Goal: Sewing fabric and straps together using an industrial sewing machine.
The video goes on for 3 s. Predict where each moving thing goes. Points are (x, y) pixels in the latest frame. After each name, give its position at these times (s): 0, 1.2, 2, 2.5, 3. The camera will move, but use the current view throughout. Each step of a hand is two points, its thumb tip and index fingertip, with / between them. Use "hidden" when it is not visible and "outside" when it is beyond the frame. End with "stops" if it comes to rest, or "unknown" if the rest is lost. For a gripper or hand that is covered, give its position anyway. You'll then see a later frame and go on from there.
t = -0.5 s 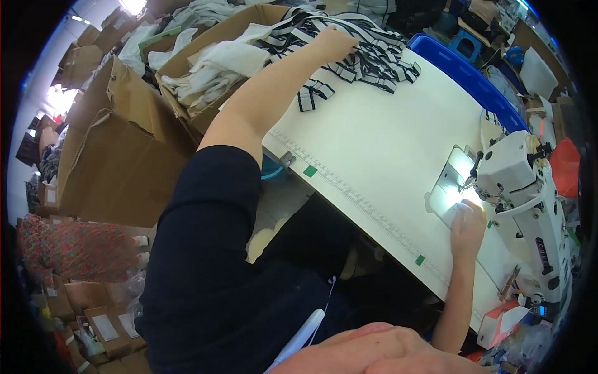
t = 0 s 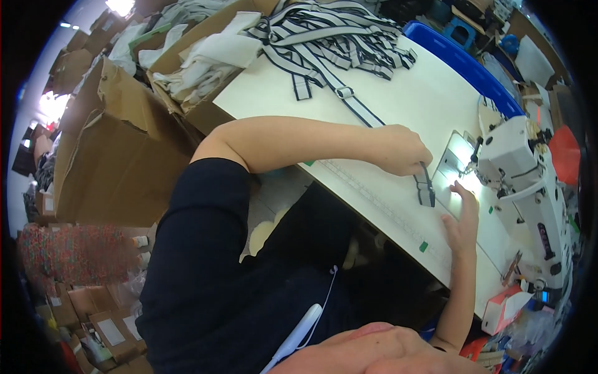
gray strap with black edges and buckle: (355, 103) (385, 118) stops
beige zippered fabric panel: hidden (492, 359) (498, 297) (398, 194) (375, 175)
left hand: (418, 173)/(415, 166) (410, 146)/(422, 138) (419, 161)/(434, 158) (380, 169)/(380, 158) (354, 106)/(356, 91)
right hand: (440, 212)/(458, 185) (494, 348)/(496, 348) (496, 320)/(498, 318) (439, 219)/(442, 208) (453, 223)/(460, 212)

